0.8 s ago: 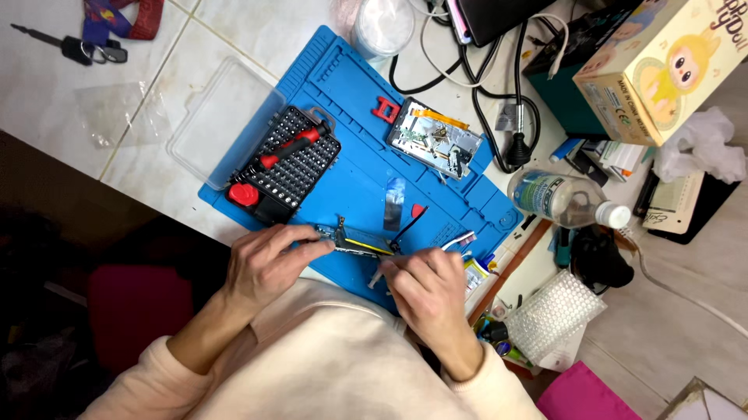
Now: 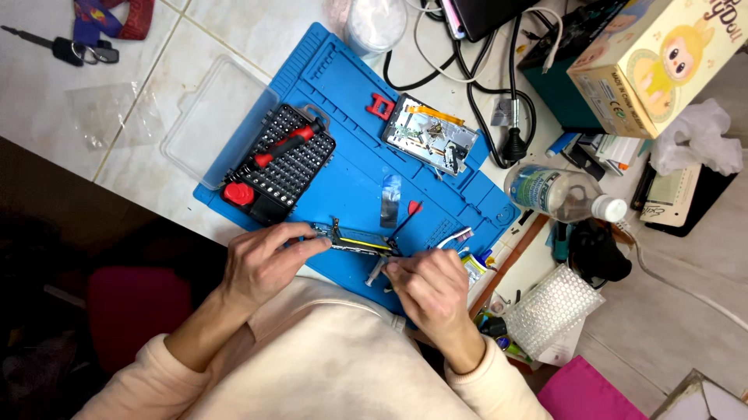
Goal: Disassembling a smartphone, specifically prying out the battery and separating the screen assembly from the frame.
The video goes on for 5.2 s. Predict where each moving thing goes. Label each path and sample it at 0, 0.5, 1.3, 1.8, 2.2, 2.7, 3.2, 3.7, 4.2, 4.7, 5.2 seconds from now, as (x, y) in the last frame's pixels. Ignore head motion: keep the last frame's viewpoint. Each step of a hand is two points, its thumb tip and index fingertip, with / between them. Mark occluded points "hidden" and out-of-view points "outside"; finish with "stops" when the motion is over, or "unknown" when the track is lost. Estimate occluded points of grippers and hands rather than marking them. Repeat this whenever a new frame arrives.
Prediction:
flat phone battery with yellow edges: (365, 239) (364, 238) (367, 238) (368, 240) (368, 242) (370, 241) (370, 237) (372, 245) (363, 237) (375, 234) (355, 223)
thin metal pry tool: (386, 259) (394, 262) (397, 262) (387, 260) (391, 262) (387, 260) (388, 260) (400, 263) (392, 248) (391, 247) (377, 274)
left hand: (312, 239)/(330, 241) (312, 237)/(329, 242) (313, 232)/(332, 239) (314, 237)/(334, 242) (317, 240)/(334, 246) (317, 241)/(333, 244) (318, 234)/(334, 238) (322, 254)/(337, 254) (328, 275)/(341, 274) (339, 272)/(349, 273) (326, 243)/(334, 246)
right hand: (387, 267)/(391, 276) (394, 267)/(403, 274) (399, 267)/(401, 270) (387, 270)/(396, 279) (390, 271)/(402, 281) (383, 268)/(393, 277) (385, 269)/(406, 290) (399, 264)/(412, 273) (385, 251)/(398, 262) (390, 249)/(399, 266) (387, 292)/(406, 284)

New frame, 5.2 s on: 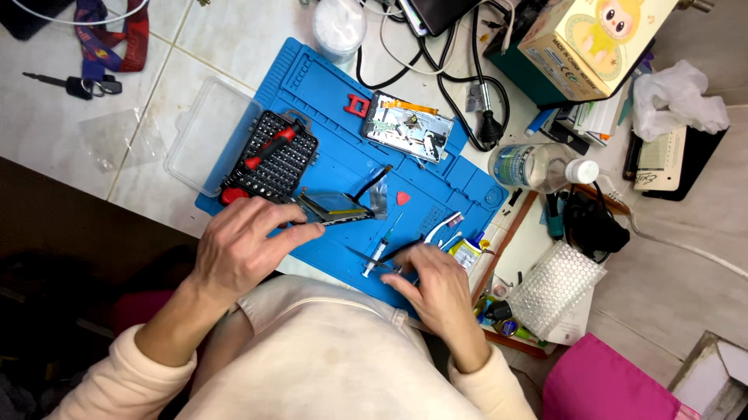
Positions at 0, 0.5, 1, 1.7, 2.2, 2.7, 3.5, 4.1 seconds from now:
opened smartphone frame: (324, 216) (327, 216) (340, 218) (341, 224) (340, 218) (344, 214) (367, 211) (367, 211)
flat phone battery with yellow edges: (334, 204) (342, 201) (353, 198) (366, 191) (424, 180) (430, 206) (403, 221) (403, 222)
left hand: (309, 223)/(318, 228) (324, 225)/(332, 233) (338, 235)/(340, 244) (340, 255)/(338, 261) (323, 253)/(318, 260) (333, 246)/(327, 252) (385, 239)/(388, 239) (348, 249)/(341, 226)
right hand: (381, 277)/(400, 269) (357, 212)/(360, 197) (364, 204)/(369, 203) (378, 195)/(388, 198) (438, 171)/(436, 186) (453, 200)/(445, 204) (427, 215)/(419, 220) (434, 225)/(421, 222)

